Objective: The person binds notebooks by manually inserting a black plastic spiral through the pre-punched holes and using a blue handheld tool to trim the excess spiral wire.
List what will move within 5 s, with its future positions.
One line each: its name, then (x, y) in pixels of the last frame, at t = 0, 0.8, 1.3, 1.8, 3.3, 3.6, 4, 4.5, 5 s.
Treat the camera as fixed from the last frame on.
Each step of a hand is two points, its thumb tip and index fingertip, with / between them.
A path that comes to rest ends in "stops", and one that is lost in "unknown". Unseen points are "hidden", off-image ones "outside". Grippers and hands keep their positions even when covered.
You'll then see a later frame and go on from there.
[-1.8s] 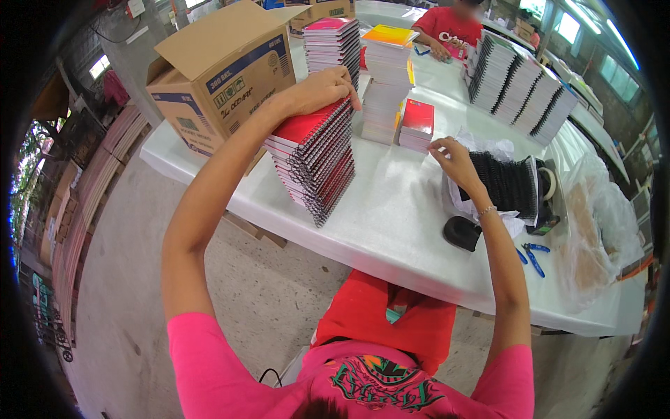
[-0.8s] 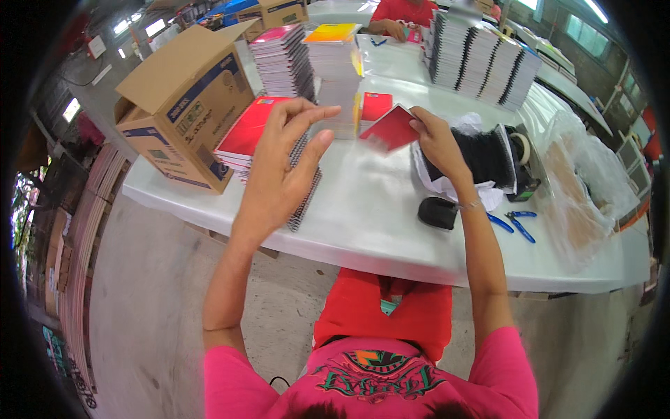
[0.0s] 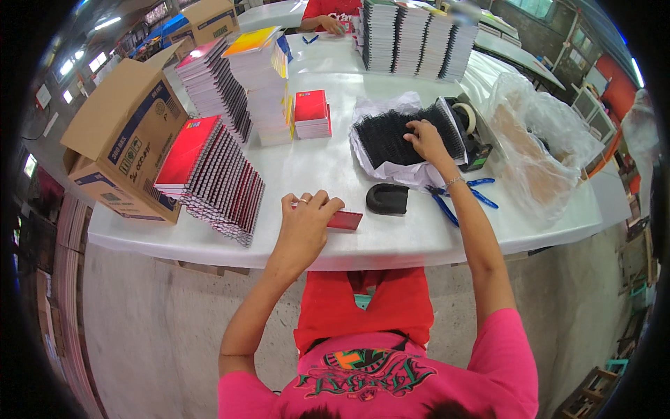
red notebook: (331, 218) (328, 220) (325, 220) (327, 218) (316, 219) (323, 224) (325, 224) (326, 223) (331, 224)
black spiral coil: hidden (434, 142) (400, 195) (392, 215) (381, 236) (383, 241) (386, 238) (382, 246) (391, 235)
black rubber pad: (386, 199) (386, 199) (386, 199) (386, 199) (377, 202) (370, 199) (378, 217) (370, 221) (374, 210)
left hand: (329, 219)/(339, 204) (369, 220)/(342, 212) (363, 218)/(341, 212) (363, 219)/(345, 209) (320, 222)/(304, 206) (333, 227)/(310, 206) (338, 228)/(312, 206) (338, 227)/(316, 207) (341, 231)/(313, 197)
right hand: (410, 135)/(412, 125) (420, 142)/(415, 129) (385, 193)/(375, 183) (379, 216)/(369, 209) (390, 232)/(386, 210) (382, 228)/(383, 205) (396, 220)/(391, 217) (382, 228)/(382, 220) (386, 222)/(383, 214)

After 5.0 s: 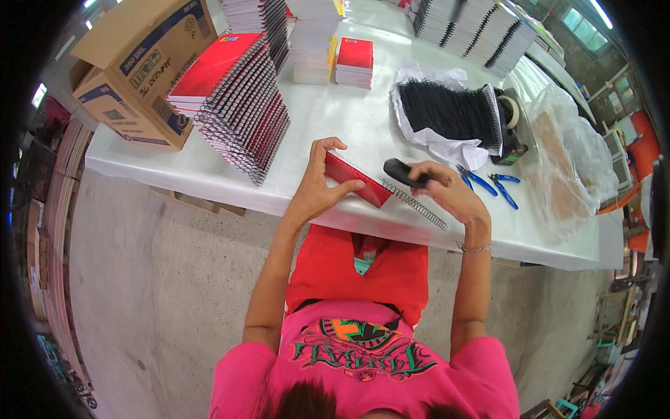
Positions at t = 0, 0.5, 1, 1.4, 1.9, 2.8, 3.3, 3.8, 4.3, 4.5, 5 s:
red notebook: (357, 178) (357, 180) (364, 180) (365, 183) (367, 181) (377, 172) (377, 175) (378, 175) (382, 177) (378, 175) (218, 41)
black spiral coil: (415, 204) (402, 197) (399, 206) (391, 198) (382, 188) (380, 159) (380, 164) (381, 165) (382, 164) (379, 158) (307, 104)
black rubber pad: (404, 174) (401, 169) (396, 181) (377, 181) (373, 160) (384, 154) stops
blue-handled cutting pliers: (474, 181) (474, 181) (474, 181) (474, 181) (474, 181) (476, 182) (458, 190) (351, 201) (370, 221) (396, 216) (443, 182)
left hand: (362, 188)/(340, 146) (361, 187)/(336, 135) (353, 180)/(346, 149) (350, 174)/(349, 149) (348, 171)/(349, 148) (354, 174)/(353, 159) (355, 173)/(351, 164) (349, 181)/(353, 168) (344, 186)/(353, 169) (351, 178)/(350, 164) (170, 36)/(165, 37)
right hand: (415, 189)/(411, 180) (416, 192)/(411, 189) (420, 199)/(416, 187) (395, 198)/(400, 182) (387, 182)/(395, 173) (446, 166)/(460, 152) (445, 188)/(459, 171) (350, 213)/(364, 185) (368, 202)/(351, 209) (389, 199)/(385, 197) (444, 179)/(447, 167)

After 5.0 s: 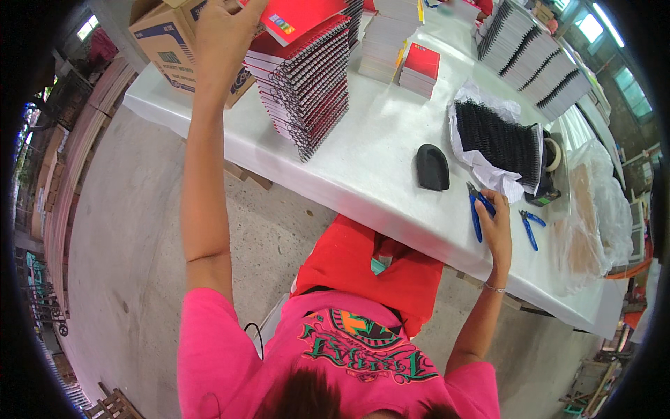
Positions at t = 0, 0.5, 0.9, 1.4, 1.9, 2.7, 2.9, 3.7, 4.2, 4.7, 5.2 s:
red notebook: (298, 13) (300, 25) (299, 30) stops
red notebook: (422, 61) (422, 61) (422, 61) (422, 61) (427, 63) (417, 201) (396, 174) (381, 171) stops
black spiral coil: (376, 95) (319, 37) (318, 39) hidden hidden hidden hidden hidden hidden hidden hidden
black spiral coil: hidden hidden hidden hidden hidden hidden hidden (517, 141) (456, 195) (449, 198) (451, 189)
left hand: outside (264, 19)/(255, 25) (269, 21)/(252, 21) (338, 48)/outside (394, 61)/outside (417, 184)/(423, 180) (393, 175)/(397, 166) (415, 189)/(394, 168) (412, 186)/(394, 169) (414, 188)/(395, 167) (397, 172)/(390, 154)
right hand: (480, 204)/(484, 193) (477, 200)/(482, 191) (478, 200)/(483, 191) (457, 108)/(456, 105) (431, 88)/(427, 79) (481, 143)/(474, 138) (489, 126)/(493, 120) (508, 135)/(503, 125) (437, 189)/(433, 177) (429, 194)/(431, 186) (426, 180)/(428, 177)

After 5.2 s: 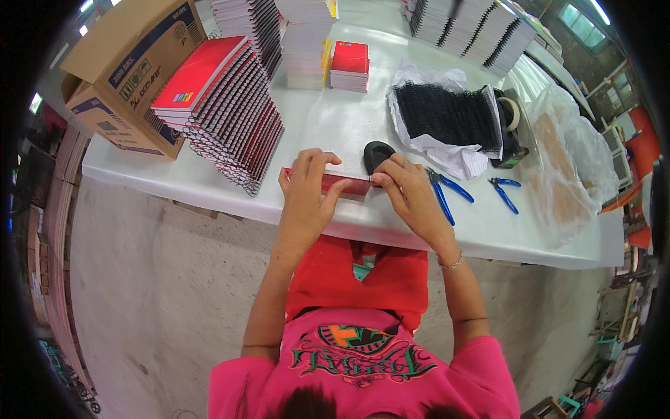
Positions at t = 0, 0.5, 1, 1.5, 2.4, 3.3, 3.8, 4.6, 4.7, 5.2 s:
red notebook: (328, 182) (336, 186) (341, 185) (346, 186) (349, 192) (352, 193) (351, 196) (366, 186) (366, 186) (364, 194)
black spiral coil: (405, 183) (399, 210) (401, 217) (403, 212) (394, 217) (380, 203) (373, 203) (377, 173) stops
black rubber pad: (378, 158) (383, 164) (413, 165) (391, 170) (386, 183) (378, 165) (359, 173) (386, 158) stops
blue-handled cutting pliers: (444, 190) (444, 190) (444, 190) (444, 190) (444, 190) (444, 190) (444, 190) (455, 193) (469, 192) (380, 206)
left hand: (345, 182)/(333, 165) (347, 192)/(319, 158) (357, 193)/(328, 153) (360, 196)/(331, 155) (348, 191)/(339, 162) (341, 183)/(343, 156) (342, 184)/(346, 148) (345, 176)/(339, 168) (344, 177)/(338, 169) (350, 191)/(347, 185)
right hand: (376, 182)/(379, 177) (395, 195)/(382, 165) (439, 165)/(426, 173) (395, 198)/(406, 192) (392, 193)/(405, 185) (387, 181)/(395, 178) (365, 191)/(377, 176) (445, 196)/(461, 178) (457, 192)/(470, 179) (370, 216)/(388, 192)

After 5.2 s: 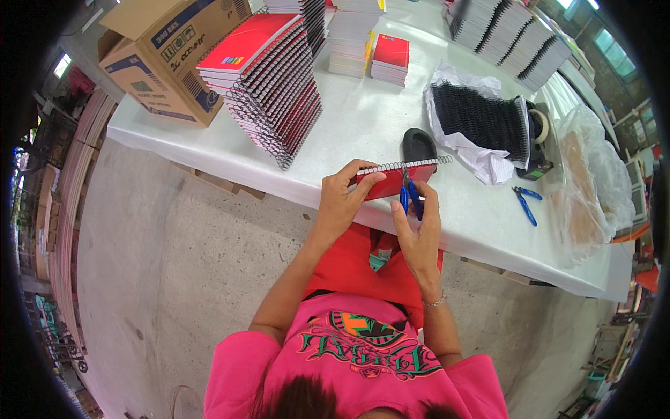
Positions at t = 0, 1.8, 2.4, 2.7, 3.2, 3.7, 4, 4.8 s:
red notebook: (394, 181) (394, 180) (219, 9) (212, 19) (251, 47) (246, 41) stops
red notebook: (392, 51) (392, 51) (392, 51) (392, 51) (392, 51) (389, 49) (392, 49) (398, 204)
black spiral coil: (404, 164) (393, 171) outside (241, 6) (276, 49) (276, 49) hidden hidden
blue-handled cutting pliers: (409, 193) (396, 230) (488, 186) (493, 187) (504, 188) stops
left hand: (380, 177)/(377, 171) (373, 190)/(378, 171) outside outside (306, 13)/(315, 32) (311, 4)/(324, 10) (358, 61)/(376, 39) (391, 176)/(407, 170)
right hand: (396, 204)/(416, 183) (400, 218)/(377, 224) (476, 190)/(480, 176) (464, 168)/(464, 161) (445, 162)/(446, 159) (396, 64)/(396, 55) (401, 75)/(393, 66) (433, 146)/(423, 139)

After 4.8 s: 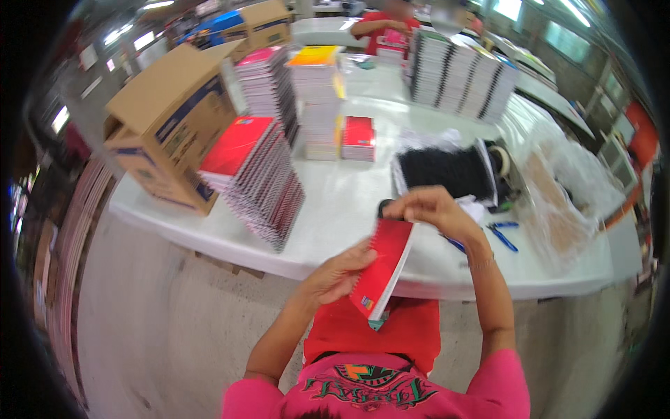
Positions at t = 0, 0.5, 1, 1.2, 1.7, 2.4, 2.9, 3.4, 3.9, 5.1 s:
red notebook: (381, 267) (352, 242) (348, 241) (346, 239) (350, 239) (349, 238) (349, 236) (356, 233) (357, 243) (360, 245)
black spiral coil: hidden hidden (463, 166) (456, 174) (475, 173) (411, 238) (416, 235) (418, 226) (418, 265) (406, 257)
black rubber pad: (385, 208) (385, 208) (385, 208) (385, 208) (385, 208) (385, 208) (385, 208) (385, 208) (401, 216) (410, 229)
left hand: (373, 245)/(387, 237) (345, 248)/(361, 233) (382, 249)/(361, 236) (382, 246)/(359, 235) (380, 245)/(359, 235) (379, 243)/(366, 235) (375, 241)/(363, 228) (358, 232)/(337, 211) (356, 244)/(338, 222) (371, 250)/(344, 208)
right hand: (406, 213)/(397, 209) (432, 158)/(442, 155) (451, 161)/(450, 157) (448, 171)/(444, 163) (465, 164)/(462, 159) (394, 242)/(392, 232) (390, 235)/(391, 234) (387, 228)/(390, 225) (414, 242)/(406, 220) (411, 253)/(415, 240)

